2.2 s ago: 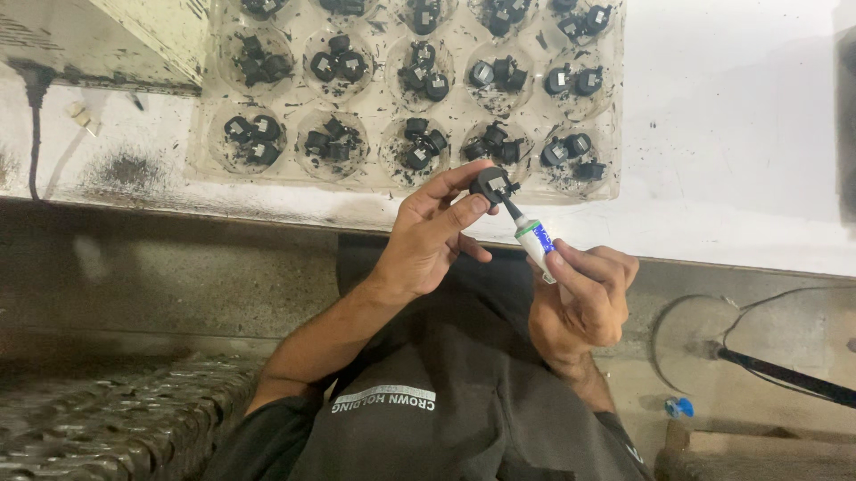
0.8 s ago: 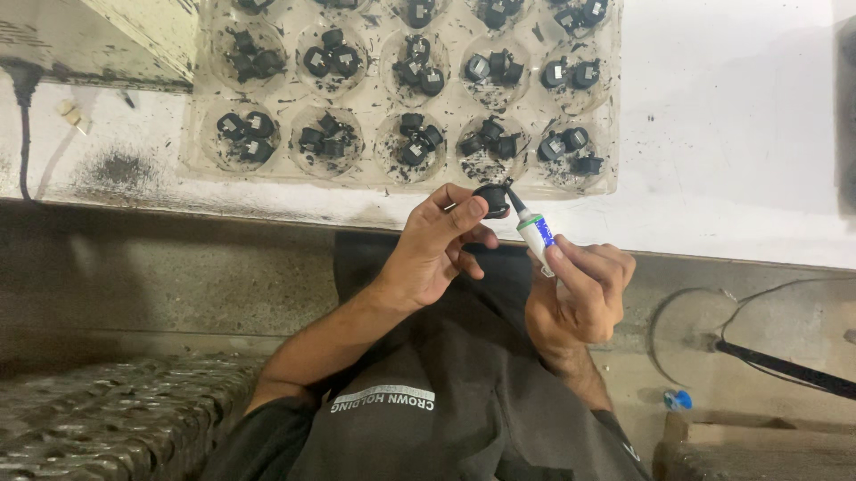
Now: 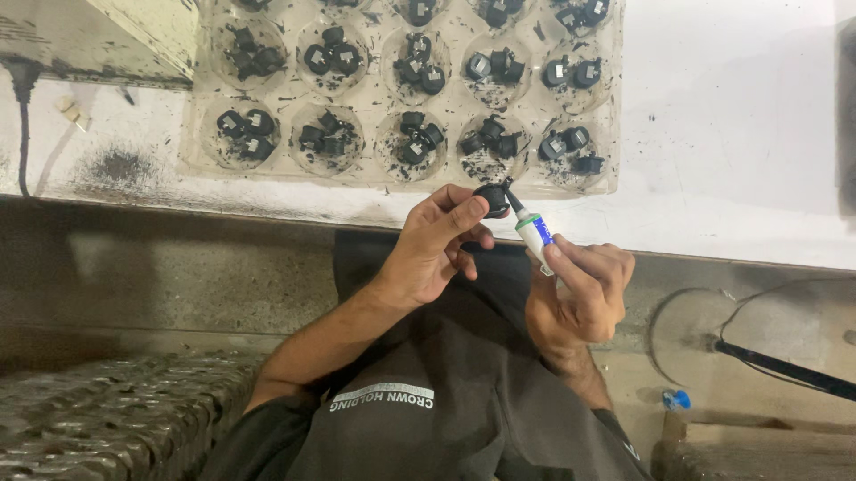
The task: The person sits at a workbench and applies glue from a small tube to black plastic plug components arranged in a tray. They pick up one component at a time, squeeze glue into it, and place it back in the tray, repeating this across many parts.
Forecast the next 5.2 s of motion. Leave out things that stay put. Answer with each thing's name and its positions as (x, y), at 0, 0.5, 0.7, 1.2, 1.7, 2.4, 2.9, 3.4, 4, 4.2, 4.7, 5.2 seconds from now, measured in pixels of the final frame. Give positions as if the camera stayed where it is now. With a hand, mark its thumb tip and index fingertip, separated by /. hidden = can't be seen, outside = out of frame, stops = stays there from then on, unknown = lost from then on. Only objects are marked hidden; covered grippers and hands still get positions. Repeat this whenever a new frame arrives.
white glue tube with black nozzle: (534, 232) (537, 237) (536, 239) (663, 225) (682, 229) (668, 221) (677, 224) (575, 226) (530, 225) (528, 225) (528, 230) (538, 226)
black plastic plug component: (492, 199) (494, 199) (495, 196) (551, 105) (559, 102) (571, 97) stops
black plastic plug component: (576, 138) (576, 138) (576, 138) (576, 138) (576, 138) (578, 131) (579, 126) (486, 169) (486, 170) (486, 171) (483, 170) (489, 190)
left hand: (472, 203)/(479, 204) (472, 200)/(484, 207) (469, 194)/(483, 207) (552, 125)/(553, 103) (560, 106)/(564, 100) (568, 146)/(561, 127) (578, 142)/(583, 111) (474, 190)/(479, 152) (474, 193)/(481, 150) (474, 192)/(480, 150) (472, 192)/(479, 152) (474, 195)/(477, 193)
right hand: (530, 249)/(549, 249) (535, 254)/(554, 254) (540, 259)/(554, 254) (659, 242)/(682, 241) (678, 248)/(699, 244) (657, 245)/(690, 239) (673, 242)/(704, 235) (579, 243)/(601, 232) (529, 238)/(552, 238) (528, 238)/(549, 237) (526, 241)/(548, 242) (544, 240)/(559, 241)

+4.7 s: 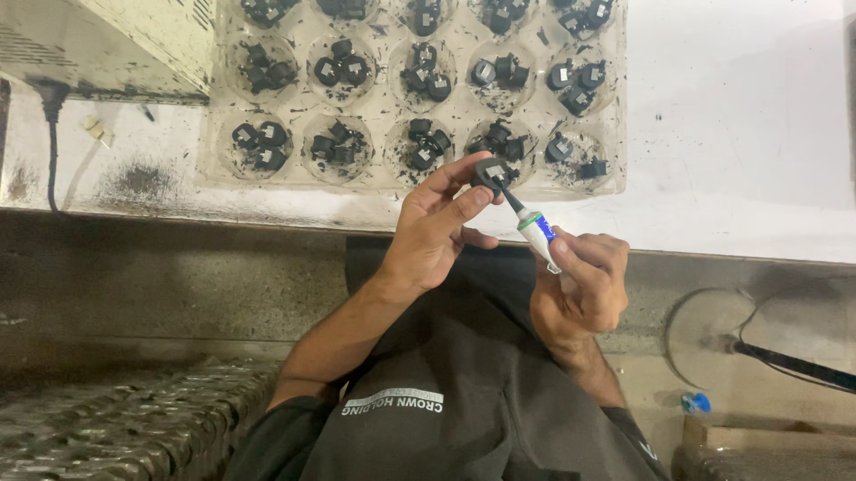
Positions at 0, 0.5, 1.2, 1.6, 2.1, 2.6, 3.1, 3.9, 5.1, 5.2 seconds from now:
white glue tube with black nozzle: (536, 231) (547, 227) (539, 225) (536, 226) (538, 233) (682, 213) (678, 200) (697, 193) (586, 220) (573, 224)
black plastic plug component: (491, 174) (497, 193) (495, 194) (494, 195) (496, 193) (580, 145) hidden hidden (570, 144) (570, 144)
black plastic plug component: (591, 168) (591, 168) (591, 168) (591, 168) (591, 168) (591, 168) (591, 168) hidden (513, 182) (495, 170)
left hand: (480, 195)/(486, 157) (482, 198)/(485, 197) (480, 200)/(483, 198) (478, 200)/(485, 201) (475, 188)/(480, 202) (576, 155)/(577, 139) (575, 154)/(572, 154) (612, 164)/(609, 155) (493, 201)/(508, 167) (477, 194)/(489, 156)
right hand: (535, 243)/(557, 242) (553, 241)/(568, 241) (544, 239)/(559, 236) (539, 240)/(555, 238) (545, 248)/(560, 242) (677, 232)/(706, 229) (679, 218)/(701, 213) (700, 217)/(728, 204) (586, 237)/(608, 232) (573, 240)/(595, 235)

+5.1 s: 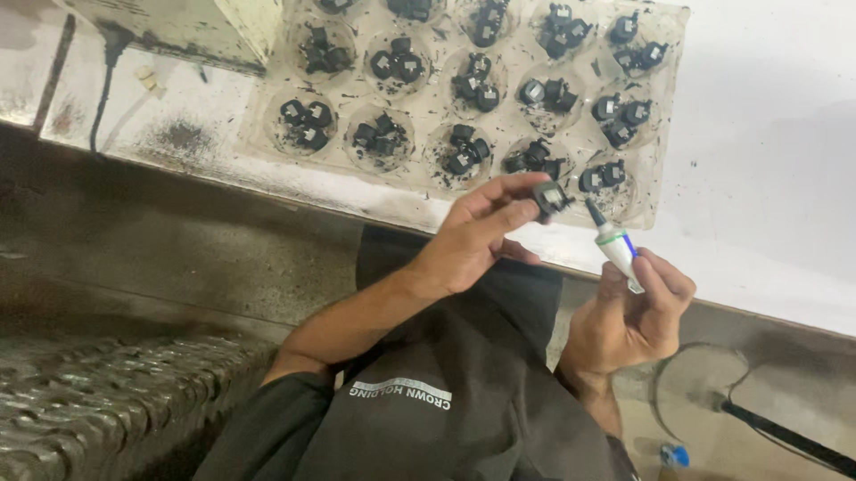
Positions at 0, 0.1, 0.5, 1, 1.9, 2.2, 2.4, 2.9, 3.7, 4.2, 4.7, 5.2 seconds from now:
white glue tube with black nozzle: (617, 247) (603, 249) (571, 244) (566, 243) (563, 248) (581, 253) (578, 247) (573, 242) (568, 242) (571, 250) (680, 251) (710, 261)
black plastic plug component: (550, 199) (535, 184) (535, 185) (531, 187) (529, 187) (532, 204) (531, 203) (534, 206) (531, 207) (533, 208) (584, 195) (617, 208)
left hand: (527, 214)/(546, 184) (514, 204)/(531, 170) (518, 206)/(532, 167) (514, 208)/(527, 168) (512, 207)/(527, 175) (515, 210)/(518, 203) (515, 208)/(513, 206) (516, 213)/(518, 209) (515, 212)/(517, 212) (515, 202)/(517, 216) (577, 215)/(578, 183) (605, 215)/(606, 207)
right hand: (613, 264)/(637, 263) (599, 265)/(624, 263) (569, 257)/(589, 259) (566, 258)/(584, 256) (563, 262)/(577, 262) (579, 263)/(596, 267) (576, 260)/(595, 261) (573, 256)/(588, 256) (567, 256)/(583, 255) (572, 263)/(586, 260) (676, 268)/(696, 263) (706, 281)/(727, 273)

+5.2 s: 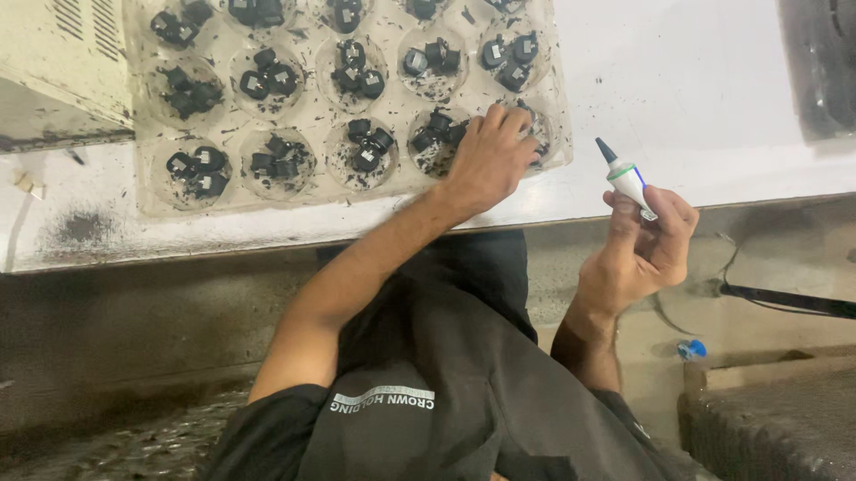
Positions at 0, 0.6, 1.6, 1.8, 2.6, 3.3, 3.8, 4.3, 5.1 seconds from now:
white glue tube with black nozzle: (627, 180) (624, 181) (651, 172) (626, 168) (537, 187) (502, 213) (496, 211) (496, 216) (502, 209)
black plastic plug component: hidden hidden hidden (507, 121) (513, 230) (447, 167) (448, 168) (446, 170) (450, 185)
left hand: (530, 161)/(529, 153) (524, 125)/(517, 123) (508, 129)/(518, 111) (520, 137)/(517, 96) (506, 244)/(515, 208) (439, 189)/(441, 148) (439, 190)/(441, 150) (436, 191)/(440, 150) (437, 188)/(442, 190)
right hand: (630, 201)/(645, 187) (627, 201)/(646, 190) (656, 191)/(676, 176) (630, 188)/(650, 170) (541, 210)/(562, 198) (505, 225)/(523, 223) (502, 225)/(517, 221) (503, 229)/(516, 226) (509, 222)/(520, 221)

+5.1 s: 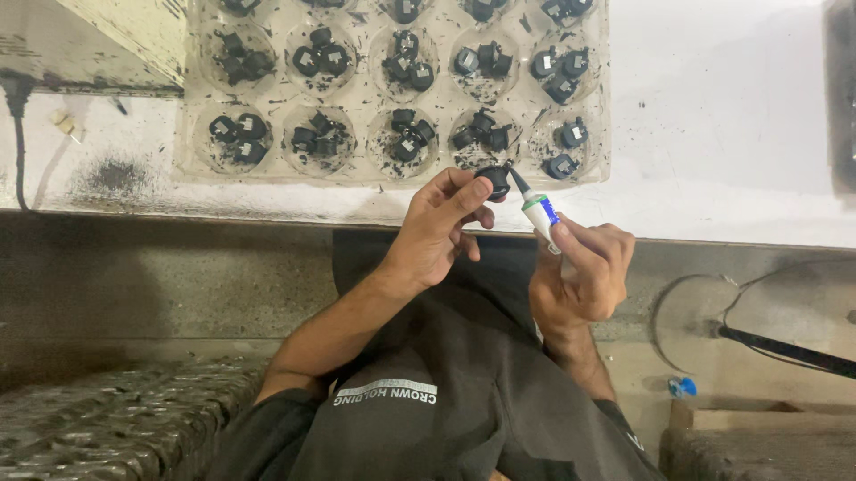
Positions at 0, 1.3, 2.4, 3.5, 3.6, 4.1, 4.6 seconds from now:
white glue tube with black nozzle: (540, 214) (532, 215) (592, 197) (635, 183) (625, 182) (613, 184) (606, 186)
black plastic plug component: (492, 183) (488, 185) (503, 170) (548, 139) stops
left hand: (478, 185)/(479, 188) (470, 183)/(472, 193) (499, 183)/(494, 164) (536, 404)/(545, 397) (583, 452)/(601, 444) outside (597, 371)/(551, 405)
right hand: (543, 228)/(559, 227) (534, 229)/(548, 227) (590, 213)/(610, 208) (637, 200)/(658, 196) (629, 200)/(649, 196) (616, 201)/(636, 197) (609, 203)/(631, 197)

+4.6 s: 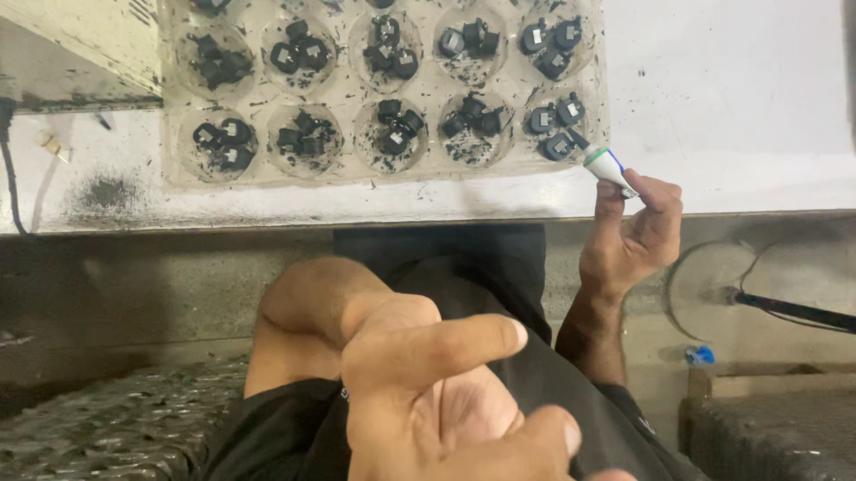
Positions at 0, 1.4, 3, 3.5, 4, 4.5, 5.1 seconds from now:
white glue tube with black nozzle: (605, 166) (606, 168) (679, 161) (575, 164) (563, 190) (520, 210) (518, 212)
black plastic plug component: hidden hidden hidden (544, 207) (459, 155) (468, 159) (468, 159)
left hand: (591, 383)/(544, 420) (535, 326)/(516, 329) unknown
right hand: (609, 183)/(632, 176) (610, 185)/(630, 176) (683, 179)/(704, 160) (576, 184)/(596, 172) (565, 208)/(586, 196) (521, 224)/(537, 223) (519, 226)/(534, 225)

